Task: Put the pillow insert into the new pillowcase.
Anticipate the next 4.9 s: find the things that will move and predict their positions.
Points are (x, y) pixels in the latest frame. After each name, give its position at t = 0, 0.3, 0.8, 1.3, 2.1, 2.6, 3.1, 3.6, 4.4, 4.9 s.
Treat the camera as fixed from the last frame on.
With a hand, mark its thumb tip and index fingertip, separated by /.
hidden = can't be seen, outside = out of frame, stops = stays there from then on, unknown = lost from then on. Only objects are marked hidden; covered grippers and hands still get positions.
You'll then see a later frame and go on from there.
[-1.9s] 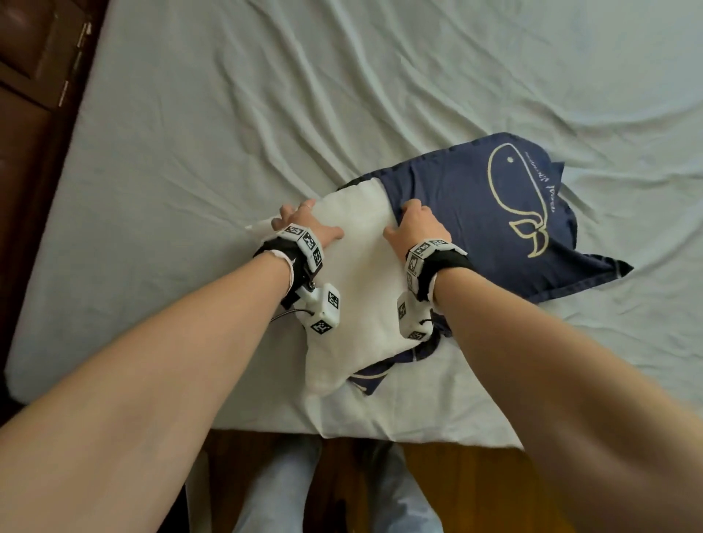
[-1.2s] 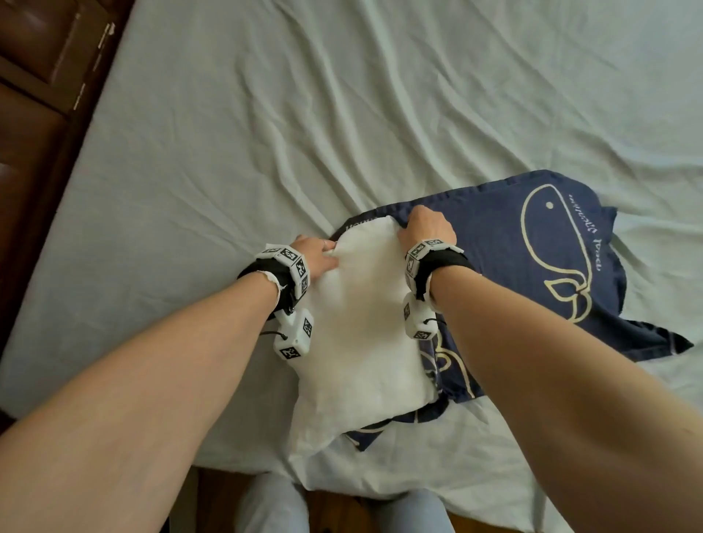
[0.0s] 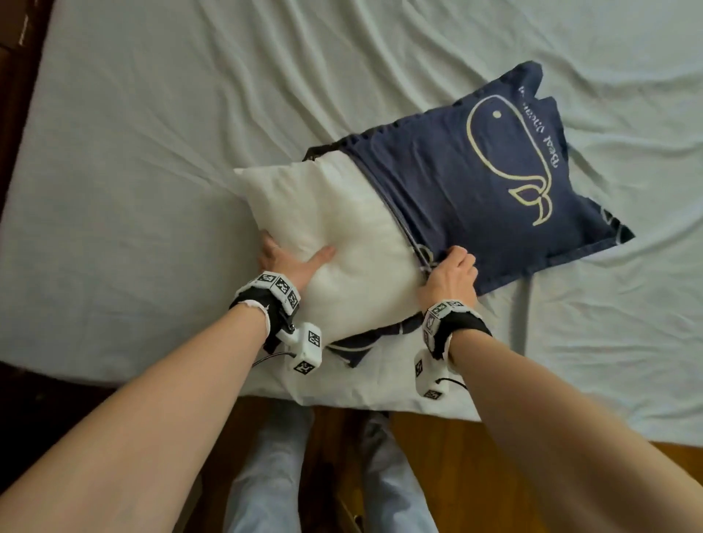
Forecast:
white pillow insert: (335, 242) (328, 237) (332, 231) (330, 255) (320, 245) (262, 222) (221, 215) stops
navy whale-print pillowcase: (472, 187) (479, 200) (498, 218) (486, 208) (435, 161) (425, 278) (408, 300) (411, 275) (413, 291) (396, 287)
left hand: (332, 250)/(262, 236) (345, 288)/(321, 309) (385, 289)/(362, 302) (296, 220)/(272, 242) (283, 183)/(288, 187) (238, 160)/(220, 134) (445, 274)/(432, 245) (476, 298)/(460, 250) (428, 219)/(414, 203) (399, 209)/(396, 199)
right hand: (439, 279)/(451, 258) (435, 303)/(437, 298) (414, 334)/(423, 333) (363, 214)/(384, 196) (307, 186)/(310, 191) (286, 199)/(295, 183) (480, 302)/(493, 284) (494, 273)/(496, 255) (482, 259)/(477, 258) (464, 228)/(464, 230)

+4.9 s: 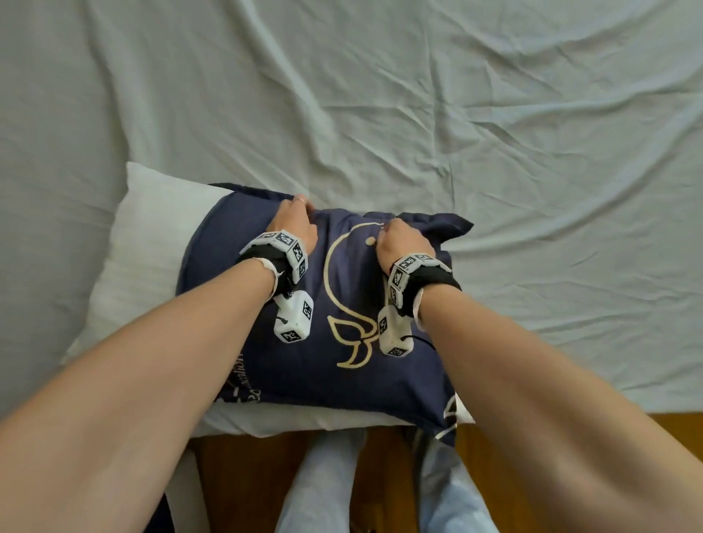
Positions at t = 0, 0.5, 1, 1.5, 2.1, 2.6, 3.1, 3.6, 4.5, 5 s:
white pillow insert: (141, 253) (141, 253) (141, 253) (141, 253) (141, 253) (141, 253) (152, 240) (176, 282) (198, 310) (211, 299)
navy whale-print pillowcase: (324, 302) (323, 310) (324, 308) (312, 310) (349, 293) (328, 296) (314, 298) (338, 325) (307, 294) (304, 238)
left hand: (312, 224)/(310, 213) (323, 311)/(291, 323) (321, 363)/(285, 371) (256, 356)/(242, 350) (284, 341)/(287, 346) (233, 333)/(192, 318) (183, 310)/(178, 314) (228, 367)/(215, 374) (171, 270)/(178, 279) (168, 290)/(147, 281)
right hand: (379, 231)/(386, 233) (352, 332)/(383, 340) (388, 368)/(395, 374) (367, 388)/(389, 395) (402, 356)/(404, 353) (338, 348)/(371, 357) (313, 346)/(326, 360) (315, 331)/(331, 334) (192, 233)/(195, 240) (211, 278)/(219, 250)

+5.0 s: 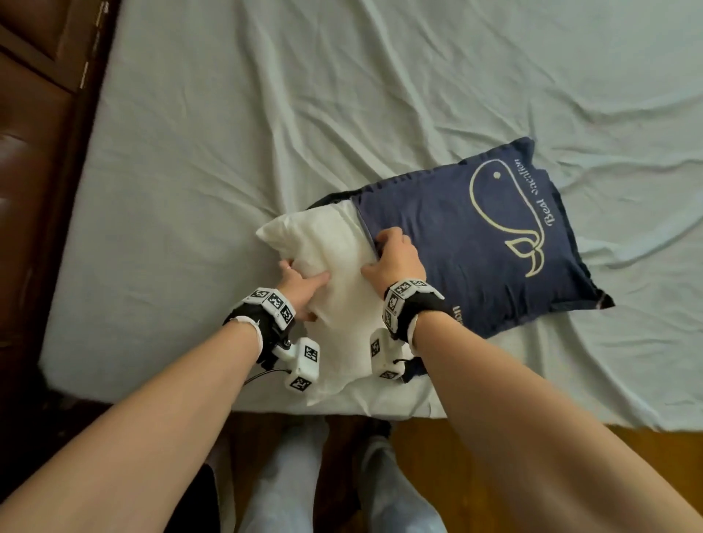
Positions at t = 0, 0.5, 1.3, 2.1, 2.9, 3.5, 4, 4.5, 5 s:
white pillow insert: (335, 286) (378, 318) (387, 323) (365, 312) (364, 183) (404, 274) (371, 221) hidden hidden
navy whale-print pillowcase: (472, 242) (493, 266) (509, 257) (484, 245) (566, 119) (553, 224) (523, 220) (468, 228) (466, 228)
left hand: (330, 271)/(297, 261) (383, 341)/(364, 349) (374, 241)/(349, 260) (351, 249)/(315, 281) (340, 188)/(318, 178) (376, 233)/(362, 261) (421, 259)/(393, 263) (324, 339)/(314, 341) (336, 213)/(315, 245)
right hand: (371, 265)/(378, 242) (435, 353)/(436, 349) (444, 279)/(442, 260) (424, 258)/(414, 220) (496, 162)/(501, 154) (455, 274)/(454, 255) (453, 286)/(434, 282) (430, 291)/(453, 267) (367, 237)/(367, 199)

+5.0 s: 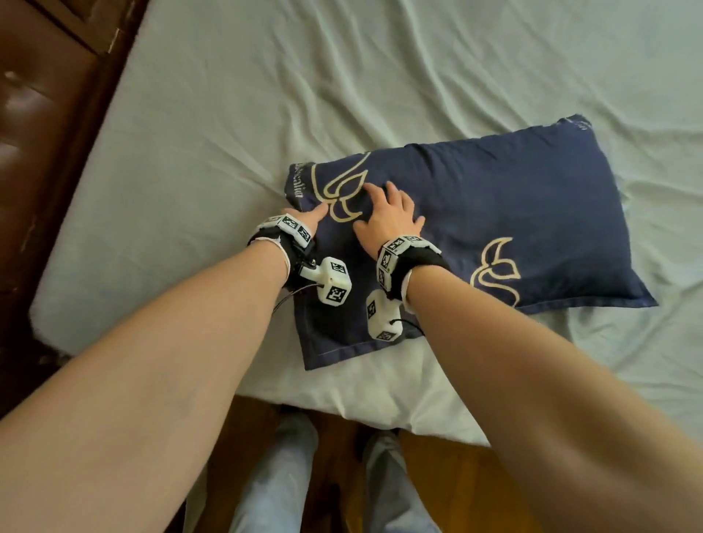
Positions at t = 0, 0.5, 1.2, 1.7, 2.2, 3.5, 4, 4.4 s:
white pillow insert: hidden hidden hidden hidden hidden hidden (469, 291) (499, 352)
navy whale-print pillowcase: (467, 225) (438, 216) (447, 223) (460, 235) (512, 227) (519, 148) (627, 207) (619, 289)
left hand: (331, 194)/(309, 226) (267, 259)/(256, 267) (293, 272)/(292, 281) (346, 288)/(330, 299) (436, 301)/(415, 303) (450, 174)/(420, 160) (448, 375)/(436, 339) (497, 392)/(498, 364)
right hand: (360, 223)/(366, 183) (337, 244)/(376, 200) (382, 272)/(394, 253) (401, 310)/(408, 308) (459, 348)/(478, 328) (440, 239)/(454, 233) (615, 317)/(584, 329) (558, 383)/(590, 370)

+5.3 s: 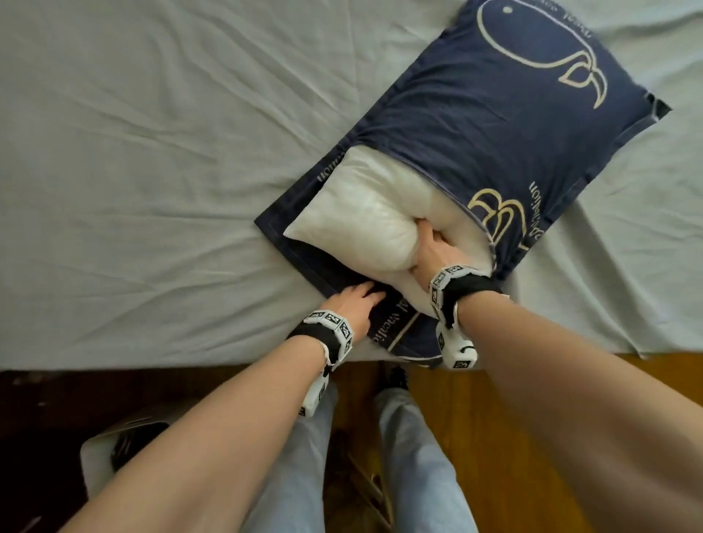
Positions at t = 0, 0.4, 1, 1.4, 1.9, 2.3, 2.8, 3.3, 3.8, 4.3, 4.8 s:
white pillow insert: (373, 220) (405, 222) (432, 188) (433, 170) (466, 157) (469, 158) (474, 157) (455, 170) (450, 174) (445, 177) (445, 171)
navy whale-print pillowcase: (500, 126) (499, 119) (545, 122) (555, 119) (565, 113) (564, 108) (574, 116) (554, 107) (544, 111) (549, 108) (556, 119)
left hand: (363, 315)/(383, 289) (397, 324)/(404, 290) (448, 325)/(461, 280) (451, 300)/(467, 258) (447, 298)/(455, 267) (457, 263)/(462, 242) (456, 269)/(459, 247) (476, 284)/(473, 280) (465, 274)/(463, 257) (456, 285)/(446, 285) (469, 280)/(462, 261)
right hand: (413, 263)/(422, 220) (455, 240)/(462, 221) (504, 212)/(494, 211) (503, 189)/(491, 194) (521, 181)/(518, 185) (513, 188)/(511, 197) (511, 194)/(510, 195) (507, 193)/(502, 199) (500, 201)/(495, 205) (505, 198)/(502, 197) (497, 204)/(502, 197)

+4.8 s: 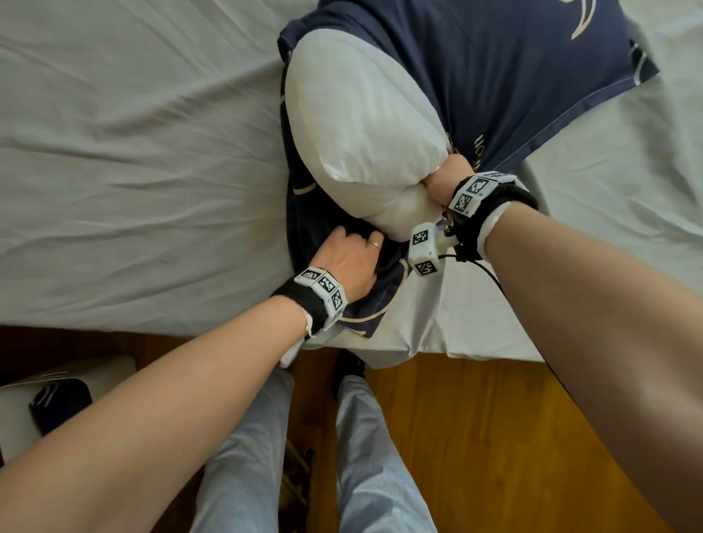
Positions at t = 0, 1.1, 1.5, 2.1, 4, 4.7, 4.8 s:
white pillow insert: (365, 130) (229, 176) (232, 154) (334, 218) (457, 269) (344, 256) (333, 254)
navy whale-print pillowcase: (494, 71) (411, 116) (415, 76) (488, 111) (530, 160) (441, 182) (437, 177)
left hand: (375, 263)/(373, 241) (270, 276)/(282, 248) (266, 258)/(282, 214) (360, 303)/(383, 263) (429, 289)/(428, 277) (273, 285)/(305, 255) (256, 280)/(287, 262)
right hand: (425, 177)/(437, 170) (312, 262)/(308, 261) (330, 240)/(355, 256) (410, 278)/(408, 258) (420, 347)/(421, 336) (334, 299)/(334, 303) (315, 292)/(330, 299)

